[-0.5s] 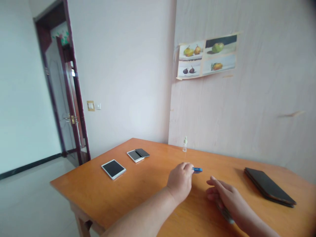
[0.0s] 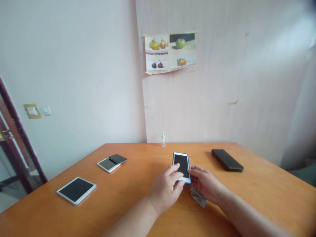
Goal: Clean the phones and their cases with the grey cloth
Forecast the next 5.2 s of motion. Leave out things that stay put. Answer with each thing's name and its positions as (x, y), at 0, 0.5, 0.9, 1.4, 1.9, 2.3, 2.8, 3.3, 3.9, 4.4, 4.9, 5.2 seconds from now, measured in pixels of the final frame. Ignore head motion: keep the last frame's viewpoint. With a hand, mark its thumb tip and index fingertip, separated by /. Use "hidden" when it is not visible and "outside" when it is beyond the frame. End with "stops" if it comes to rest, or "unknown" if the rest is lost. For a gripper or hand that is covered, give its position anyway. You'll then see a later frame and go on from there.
white smartphone: (181, 168) (171, 176) (170, 177) (169, 182) (174, 186) (172, 186) (171, 184) (183, 170) (180, 170) (169, 165) (161, 162) (169, 166)
blue phone case: (181, 170) (171, 177) (170, 177) (170, 181) (175, 185) (174, 184) (172, 184) (167, 177) (185, 183) (178, 179) (167, 176) (171, 184)
left hand: (181, 181)/(184, 174) (161, 157)/(167, 161) (162, 158)/(165, 161) (161, 158)/(166, 167) (168, 162)/(170, 172) (166, 161)/(168, 168) (165, 161)/(168, 166) (160, 161)/(160, 163) (185, 184)/(173, 160) (175, 175)/(166, 160) (168, 166)/(160, 158) (175, 170)/(167, 161)
right hand: (188, 170)/(188, 170) (180, 179)/(178, 176) (179, 182)/(177, 180) (181, 179)/(177, 178) (188, 169)/(184, 179) (181, 174)/(182, 175) (183, 180)/(180, 183) (194, 163)/(194, 170) (189, 167)/(189, 174) (181, 179)/(181, 174) (178, 187)/(171, 183) (179, 194)/(173, 189)

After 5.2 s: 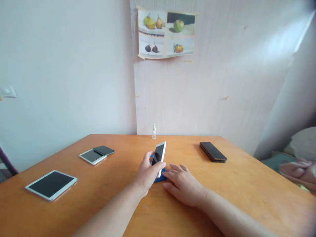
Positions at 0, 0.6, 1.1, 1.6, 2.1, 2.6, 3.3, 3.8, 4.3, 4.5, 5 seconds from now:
white smartphone: (159, 158) (162, 162) (164, 167) (160, 171) (160, 172) (161, 172) (162, 171) (166, 174) (167, 174) (168, 175) (167, 177)
blue phone case: (160, 176) (120, 190) (120, 190) (129, 192) (123, 184) (126, 165) stops
small grey cloth: (184, 188) (184, 188) (184, 188) hidden hidden hidden (185, 184) (178, 168) (180, 162) (177, 168) (169, 171)
left hand: (165, 163)/(157, 153) (165, 172)/(160, 158) (166, 175)/(165, 164) (144, 171)/(140, 178) (150, 176)/(141, 179) (136, 168)/(138, 169) (169, 185)/(165, 169) (167, 192)/(162, 164) (165, 191)/(161, 173) (165, 192)/(161, 172) (163, 191)/(159, 175)
right hand: (167, 185)/(162, 180) (175, 170)/(170, 171) (176, 169)/(172, 169) (163, 187)/(160, 177) (164, 183)/(168, 184) (173, 175)/(174, 178) (185, 177)/(185, 178) (179, 166)/(178, 166) (182, 162)/(181, 162) (181, 166)/(179, 166) (175, 174)/(170, 173)

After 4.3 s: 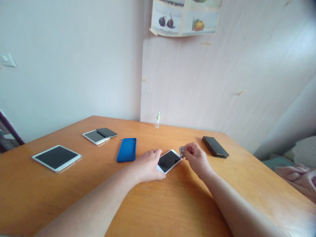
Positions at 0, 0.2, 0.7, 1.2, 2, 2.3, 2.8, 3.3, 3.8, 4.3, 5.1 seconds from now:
small grey cloth: (183, 152) (179, 157) (172, 159) (175, 155) (165, 156) (170, 157) (165, 166) (165, 167) (163, 160) (173, 158) hidden
left hand: (164, 177)/(162, 159) (165, 177)/(162, 159) (162, 176)/(160, 161) (163, 177)/(162, 159) (164, 175)/(163, 155) (165, 175)/(163, 155) (165, 174)/(164, 155) (166, 178)/(164, 154) (161, 170)/(162, 145) (167, 177)/(163, 152) (165, 172)/(163, 153)
right hand: (183, 152)/(182, 152) (182, 156)/(179, 156) (175, 163)/(170, 161) (175, 161)/(171, 155) (168, 167)/(163, 160) (170, 170)/(164, 161) (170, 176)/(162, 172) (172, 173)/(166, 178) (164, 171)/(155, 169) (178, 156)/(176, 156) (167, 171)/(160, 164)

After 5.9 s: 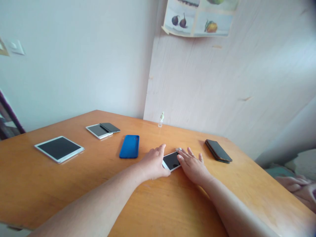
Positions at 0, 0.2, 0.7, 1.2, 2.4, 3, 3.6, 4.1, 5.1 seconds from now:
small grey cloth: (179, 151) (175, 154) (165, 163) (166, 164) (181, 155) (170, 155) (166, 161) (194, 153) (179, 158)
left hand: (169, 173)/(165, 145) (168, 171)/(164, 145) (169, 172)/(166, 146) (170, 172)/(166, 147) (169, 174)/(167, 148) (168, 172)/(166, 147) (169, 171)/(168, 151) (168, 164)/(165, 163) (174, 160)/(167, 165)
right hand: (177, 157)/(175, 152) (168, 168)/(162, 159) (170, 171)/(164, 162) (176, 174)/(168, 165) (181, 159)/(178, 155) (173, 161)/(168, 155) (172, 168)/(165, 161) (198, 151)/(195, 148) (184, 154)/(180, 156)

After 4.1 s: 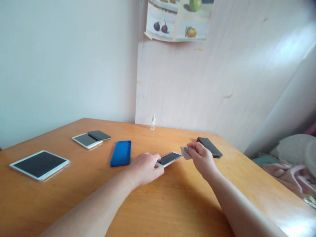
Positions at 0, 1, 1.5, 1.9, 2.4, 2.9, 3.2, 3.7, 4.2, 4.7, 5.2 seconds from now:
white smartphone: (168, 159) (168, 159) (170, 158) (170, 158) (167, 158) (163, 159) (162, 160) (165, 161) (165, 163) (164, 164) (166, 163)
small grey cloth: (186, 153) (171, 160) (168, 161) (167, 161) (178, 151) (170, 162) (169, 163) (177, 157) (170, 157) (169, 157) (162, 159)
left hand: (161, 167)/(158, 166) (166, 162)/(161, 167) (166, 161)/(161, 167) (165, 161)/(161, 167) (161, 157)/(160, 163) (153, 160)/(156, 162) (154, 164)/(154, 163) (161, 173)/(160, 163) (163, 173)/(158, 160) (162, 174)/(159, 153) (162, 173)/(159, 149)
right hand: (189, 150)/(187, 147) (175, 155)/(172, 157) (173, 157)/(168, 157) (172, 157)/(168, 156) (183, 150)/(179, 148) (175, 158)/(171, 154) (173, 159)/(170, 157) (179, 154)/(176, 154) (171, 166)/(167, 158) (169, 163)/(166, 156) (165, 166)/(161, 158)

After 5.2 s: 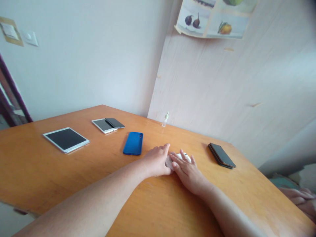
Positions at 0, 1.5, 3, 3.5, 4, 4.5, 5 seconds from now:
small grey cloth: (171, 156) (177, 161) (175, 155) (182, 155) (181, 160) (182, 156) (188, 158)
left hand: (171, 170)/(170, 146) (178, 156)/(177, 154) (172, 148)/(173, 148) (181, 157)/(181, 160) (183, 158)/(178, 157) (181, 160)/(181, 159) (172, 173)/(171, 156)
right hand: (175, 164)/(170, 155) (183, 158)/(182, 161) (184, 158)/(184, 159) (187, 156)/(181, 160) (185, 159)/(184, 162) (185, 157)/(183, 157) (188, 160)/(186, 159)

